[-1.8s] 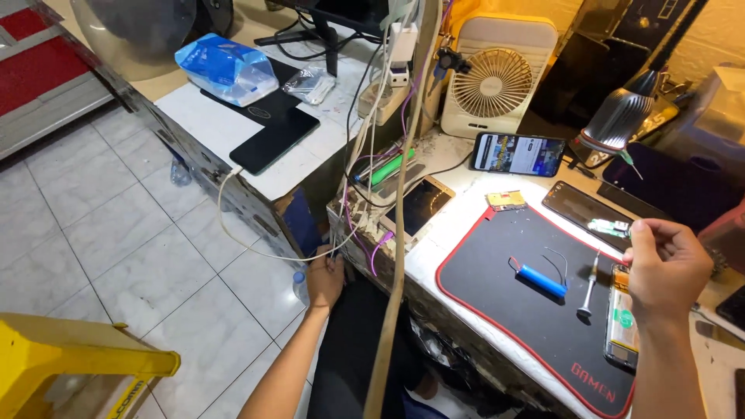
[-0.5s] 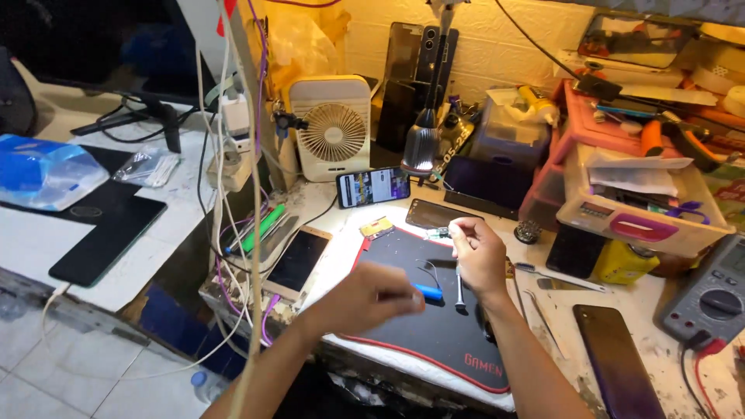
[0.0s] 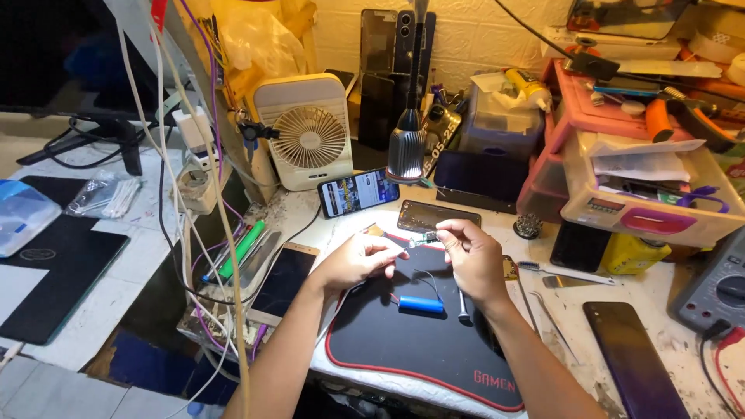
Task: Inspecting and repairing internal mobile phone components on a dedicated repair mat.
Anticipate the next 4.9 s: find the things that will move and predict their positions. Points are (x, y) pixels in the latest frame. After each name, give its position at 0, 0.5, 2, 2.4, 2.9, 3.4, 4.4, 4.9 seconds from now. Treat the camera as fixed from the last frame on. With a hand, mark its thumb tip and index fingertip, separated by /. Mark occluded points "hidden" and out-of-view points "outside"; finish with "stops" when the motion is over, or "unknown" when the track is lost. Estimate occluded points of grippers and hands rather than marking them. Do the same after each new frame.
small green circuit board: (425, 239) (420, 242) (404, 229) (402, 222) (405, 236) (407, 243) (411, 247) (418, 246)
white charging cable: (329, 320) (326, 320) (373, 247) (374, 238) (376, 247) (380, 252) (382, 255) (336, 312)
left hand: (396, 254)/(408, 261) (395, 252)/(409, 264) (385, 243)/(391, 259) (382, 238)/(392, 252) (381, 245)/(390, 258) (383, 251)/(390, 266) (385, 255)/(387, 272) (374, 230)/(382, 237)
right hand: (443, 232)/(438, 226) (441, 232)/(434, 228) (447, 233)/(442, 215) (416, 273)/(409, 262) (430, 247)/(425, 245) (433, 245)/(427, 240) (432, 249)/(427, 246) (436, 246)/(438, 253)

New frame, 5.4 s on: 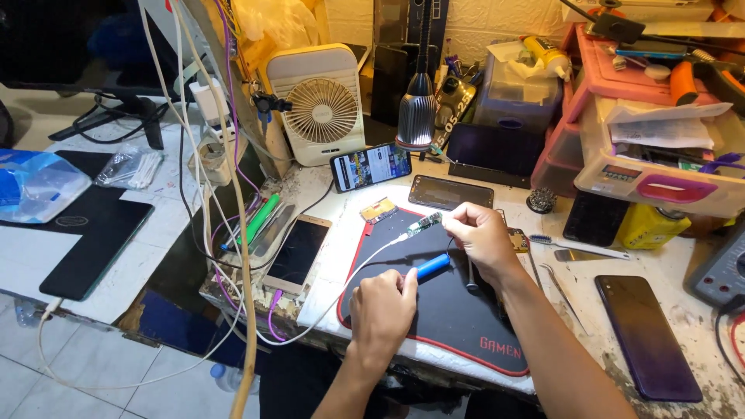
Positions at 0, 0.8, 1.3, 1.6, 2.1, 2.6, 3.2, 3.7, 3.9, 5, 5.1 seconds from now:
small green circuit board: (425, 223) (423, 224) (420, 226) (419, 228) (417, 228) (415, 232) stops
left hand: (414, 272)/(403, 294) (415, 264)/(424, 265) (414, 256)/(419, 252) (417, 255)/(424, 255) (405, 250)/(410, 249) (405, 254)/(381, 233) (400, 255)/(373, 233) stops
right hand: (444, 222)/(451, 232) (439, 224)/(438, 226) (437, 227)/(436, 230) (436, 228)/(435, 230) (434, 228)/(434, 231) (432, 234)/(428, 234) (433, 239)/(428, 237) stops

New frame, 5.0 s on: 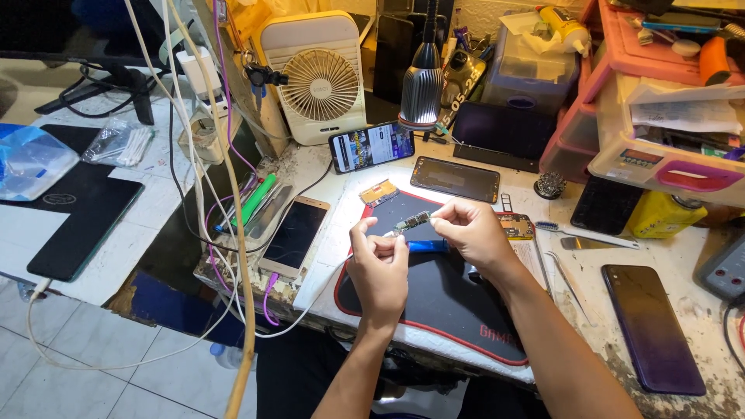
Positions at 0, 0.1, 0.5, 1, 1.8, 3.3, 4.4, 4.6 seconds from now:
left hand: (398, 241)/(376, 219) (398, 241)/(376, 219) (401, 239)/(382, 216) (403, 241)/(393, 227) (402, 241)/(394, 227) (401, 240)/(392, 227) (401, 238)/(366, 211) (401, 239)/(365, 212)

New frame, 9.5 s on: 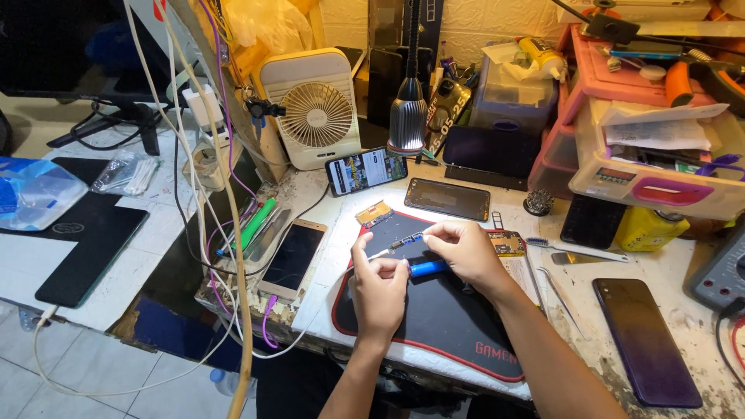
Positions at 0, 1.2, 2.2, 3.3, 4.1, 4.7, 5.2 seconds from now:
small green circuit board: (407, 240) (386, 222) (393, 229) (399, 234) stops
white charging cable: (325, 301) (317, 316) (307, 332) stops
left hand: (401, 263)/(372, 234) (372, 242)/(375, 239) (374, 247)/(376, 231) (377, 249)/(376, 231) stops
right hand: (429, 238)/(422, 237) (431, 254)/(416, 250) (427, 249)/(420, 256) (432, 257)/(420, 250) (430, 258)/(421, 261) (438, 255)/(426, 259) (432, 256)/(420, 252)

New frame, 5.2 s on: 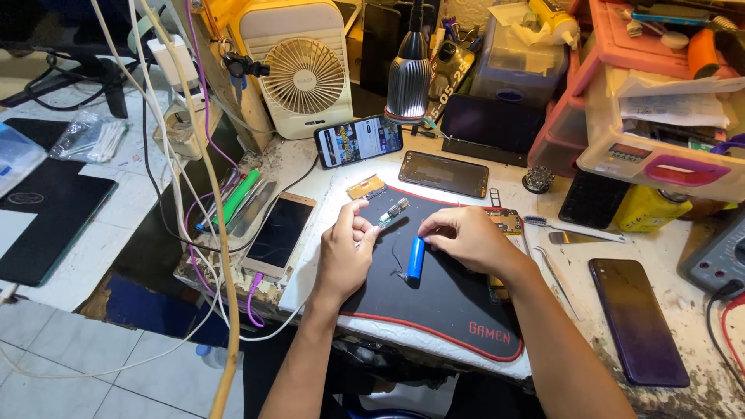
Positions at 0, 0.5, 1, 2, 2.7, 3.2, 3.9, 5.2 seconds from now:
blue cylindrical battery with wires: (416, 258) (416, 258) (413, 258) (422, 257) (422, 258) (418, 265) (412, 262) (436, 252)
white charging cable: (298, 310) (298, 308) (298, 310) (293, 324) (293, 324) (292, 330) (294, 317) (293, 318)
right hand: (428, 235)/(416, 230) (430, 232)/(418, 230) (423, 246)/(411, 200) (424, 223)/(416, 223) (433, 219)/(428, 226) (426, 222)/(417, 223) (415, 226)/(407, 231) (420, 218)/(413, 215)

